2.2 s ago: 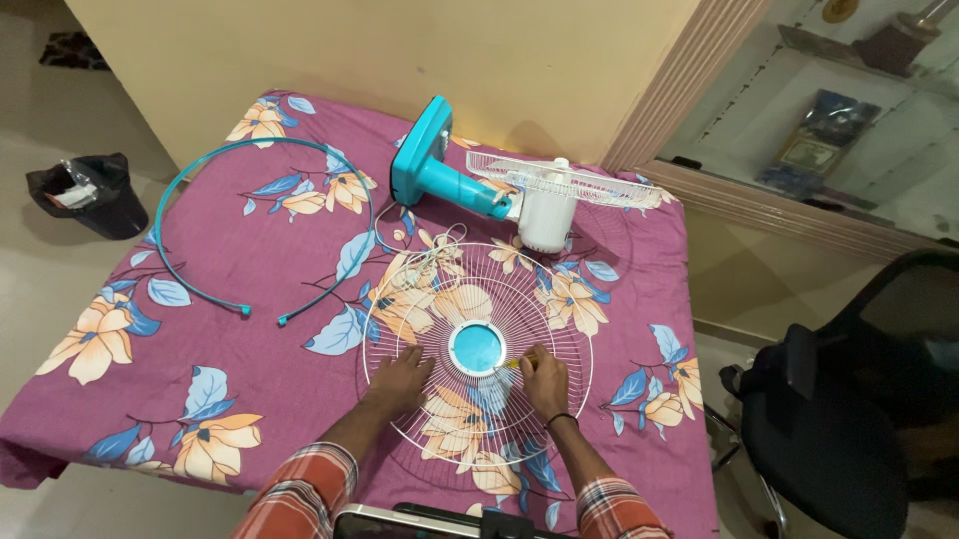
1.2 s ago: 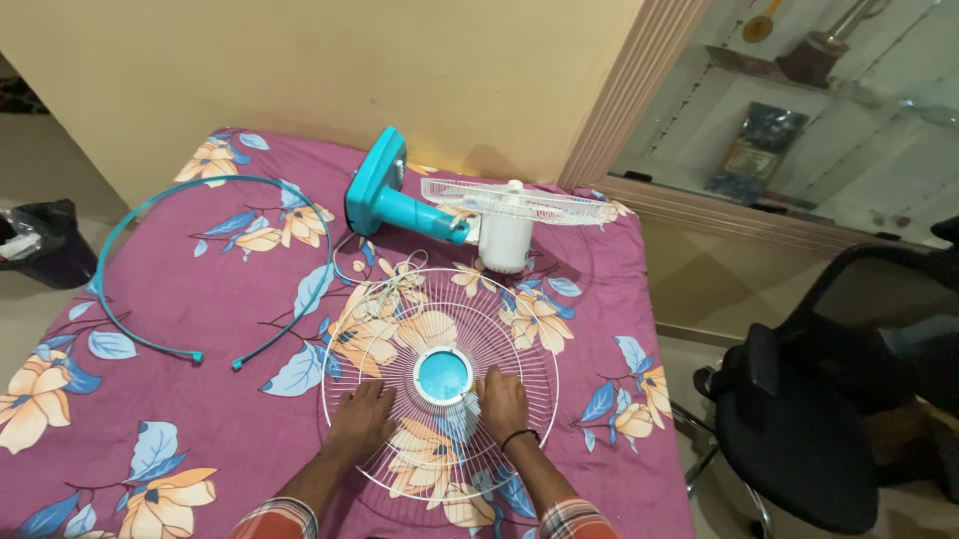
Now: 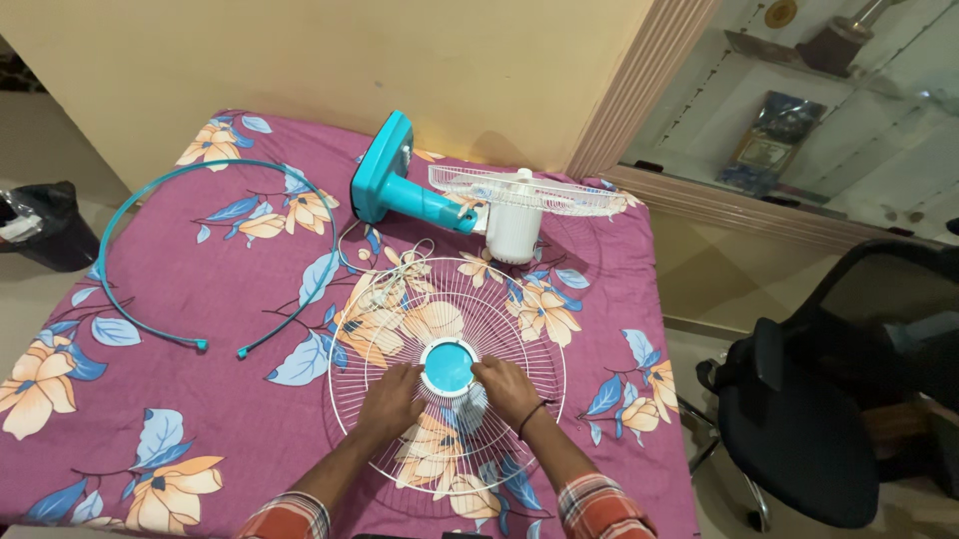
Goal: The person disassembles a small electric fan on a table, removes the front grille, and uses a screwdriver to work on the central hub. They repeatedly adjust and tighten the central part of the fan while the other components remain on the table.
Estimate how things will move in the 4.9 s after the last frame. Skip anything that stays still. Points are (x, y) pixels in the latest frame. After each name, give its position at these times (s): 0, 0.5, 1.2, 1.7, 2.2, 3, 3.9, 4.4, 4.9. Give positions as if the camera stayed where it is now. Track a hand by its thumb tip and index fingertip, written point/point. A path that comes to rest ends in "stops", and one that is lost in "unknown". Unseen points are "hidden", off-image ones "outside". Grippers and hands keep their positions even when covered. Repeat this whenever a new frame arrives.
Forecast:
left hand: (424, 402)/(419, 365) (429, 399)/(427, 365) (421, 398)/(417, 365) (419, 402)/(414, 368) (423, 411)/(418, 377) (426, 416)/(422, 384) stops
right hand: (484, 377)/(479, 373) (487, 382)/(485, 380) (506, 379)/(502, 383) (504, 383)/(503, 385) (511, 384)/(507, 387) (513, 380)/(509, 386) (492, 369)/(498, 373) (498, 375)/(497, 374) (506, 375)/(492, 374)

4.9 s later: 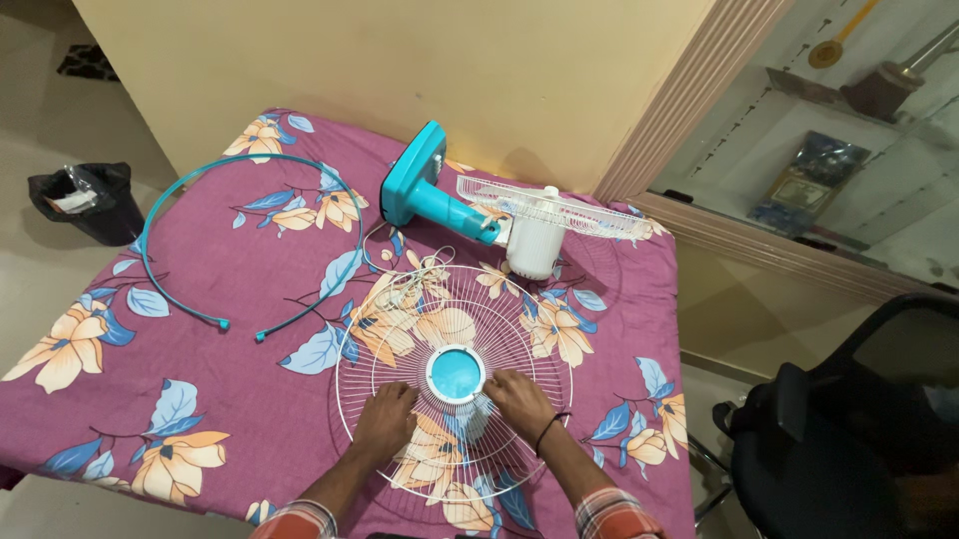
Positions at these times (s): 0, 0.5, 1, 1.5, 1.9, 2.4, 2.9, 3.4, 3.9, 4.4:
right hand: (503, 391)/(489, 388) (493, 391)/(483, 388) (498, 386)/(500, 401) (484, 389)/(485, 387) (493, 395)/(474, 396) (504, 396)/(498, 400) (504, 401)/(499, 410) (506, 399)/(498, 409) (496, 387)/(501, 401) (477, 390)/(484, 385)

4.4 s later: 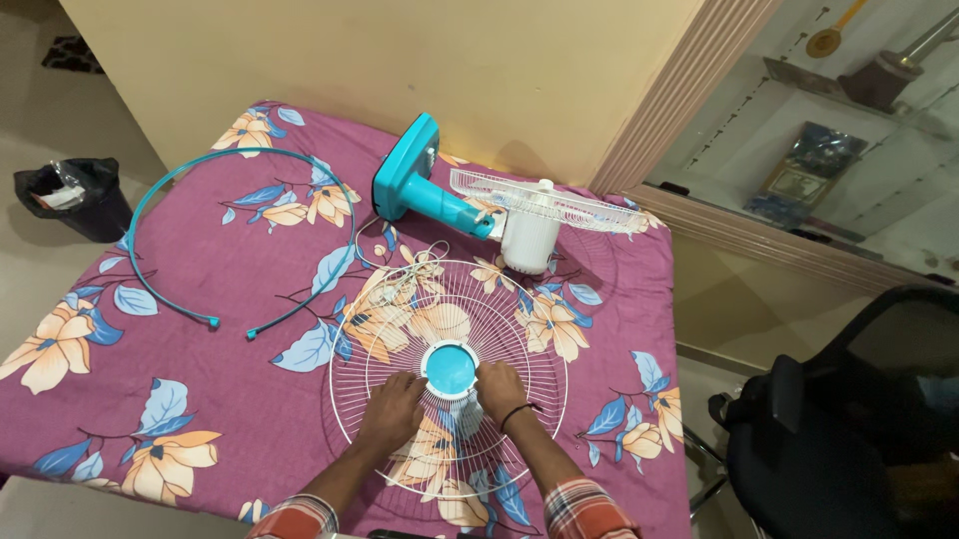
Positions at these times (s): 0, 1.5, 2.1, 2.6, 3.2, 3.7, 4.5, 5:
right hand: (477, 385)/(484, 380) (497, 381)/(497, 387) (484, 385)/(482, 390) (498, 385)/(484, 385) (503, 377)/(492, 376) (489, 381)/(480, 381) (506, 380)/(502, 373) (506, 381)/(496, 382)

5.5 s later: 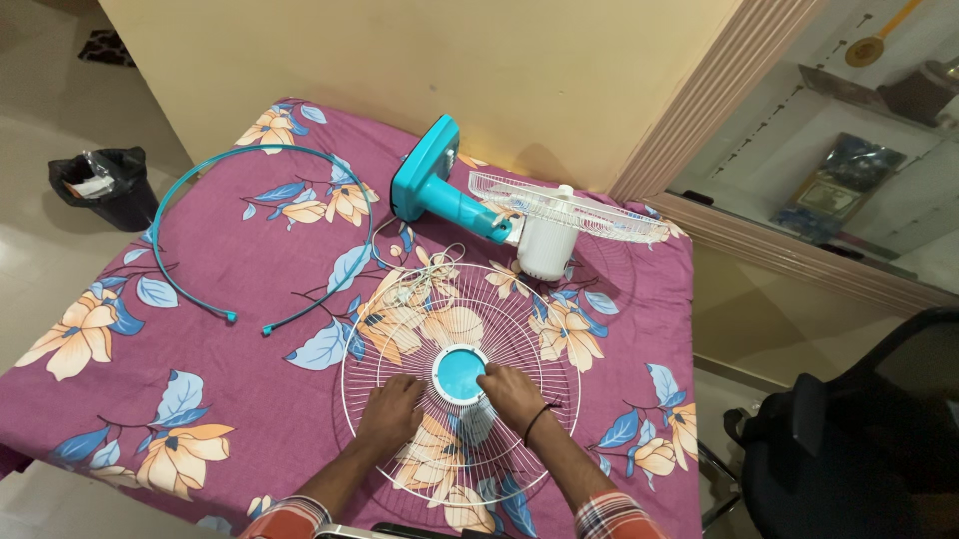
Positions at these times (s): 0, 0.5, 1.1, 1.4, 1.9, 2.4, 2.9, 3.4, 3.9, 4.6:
small yellow screwdriver: (499, 386) (499, 383) (509, 398) (508, 400) (508, 399) (505, 395) (515, 389) (526, 382) (509, 393) hidden
left hand: (419, 412)/(421, 383) (421, 411)/(424, 381) (422, 411)/(426, 384) (424, 412)/(425, 382) (421, 415)/(423, 386) (421, 415)/(423, 385) (424, 410)/(428, 384) (458, 415)/(463, 368) (433, 411)/(437, 371) (423, 406)/(426, 370)
right hand: (496, 386)/(486, 382) (513, 387)/(500, 381) (523, 397)/(518, 409) (519, 398)/(513, 411) (520, 399)/(514, 408) (514, 394)/(510, 395) (499, 397)/(493, 395) (532, 389)/(537, 381) (512, 405)/(521, 390) (486, 393)/(486, 392)

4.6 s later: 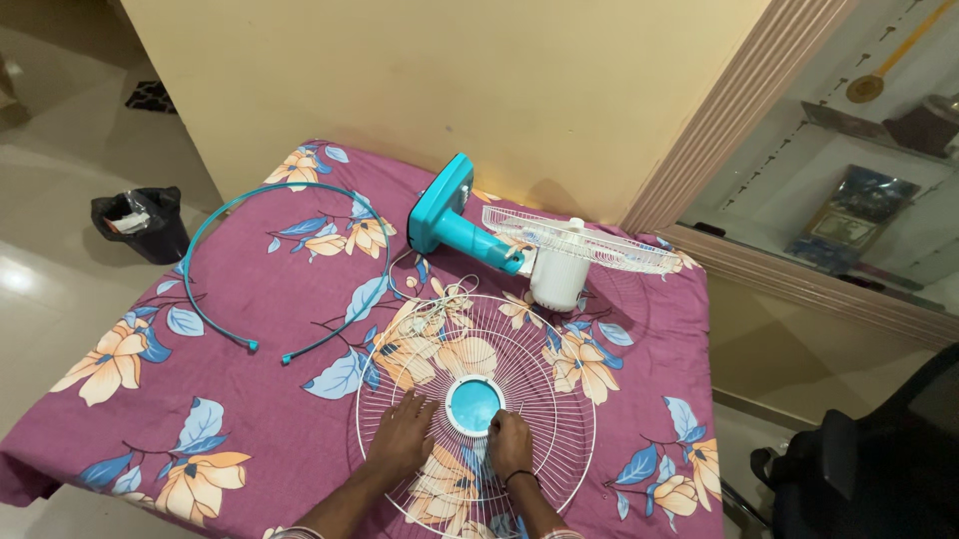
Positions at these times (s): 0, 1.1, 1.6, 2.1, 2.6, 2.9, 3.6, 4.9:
left hand: (430, 438)/(434, 401) (529, 414)/(533, 403) (577, 416)/(573, 424) (607, 446)/(595, 447) (604, 468)/(594, 468) (607, 460)/(604, 451) (523, 446)/(516, 418) (504, 458)/(499, 436)
right hand: (494, 426)/(495, 425) (551, 424)/(564, 410) (593, 438)/(600, 428) (609, 461)/(608, 452) (607, 483)/(606, 476) (624, 488)/(624, 487) (624, 496)/(624, 495) (578, 450)/(574, 445)

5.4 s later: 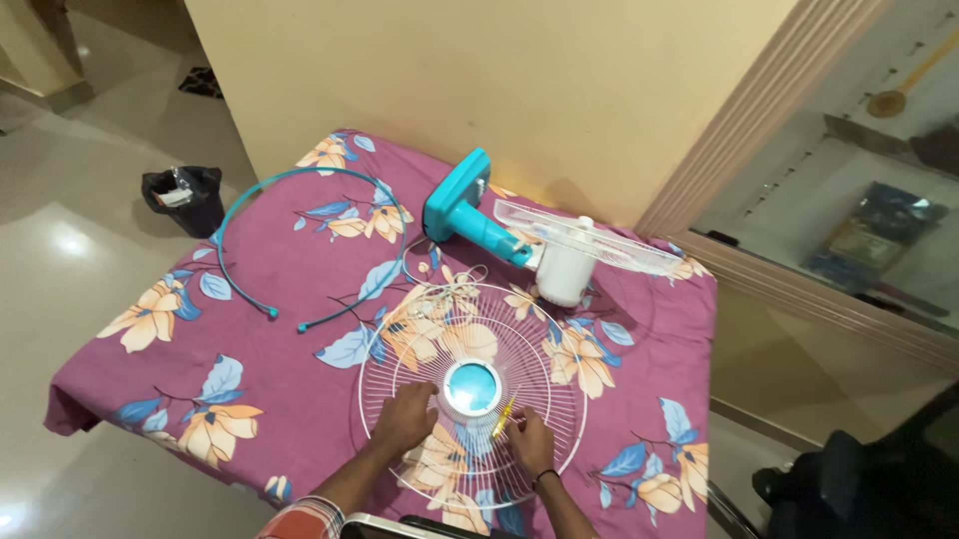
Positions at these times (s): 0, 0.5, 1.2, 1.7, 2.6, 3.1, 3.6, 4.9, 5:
small yellow screwdriver: (503, 418) (508, 414) (506, 390) (464, 380) (455, 390) (454, 392) (452, 386) (451, 400) (462, 388)
left hand: (432, 413)/(433, 391) (422, 400)/(427, 378) (430, 394)/(438, 369) (421, 394)/(428, 368) (412, 410)/(429, 382) (409, 406)/(428, 382) (408, 406)/(424, 382) stops
right hand: (511, 422)/(515, 416) (492, 424)/(511, 421) (506, 396)/(505, 402) (477, 379)/(469, 383) (461, 385)/(461, 391) (464, 390)/(459, 403) (457, 381)/(461, 389) (454, 388)/(459, 399) (472, 383)/(470, 394)

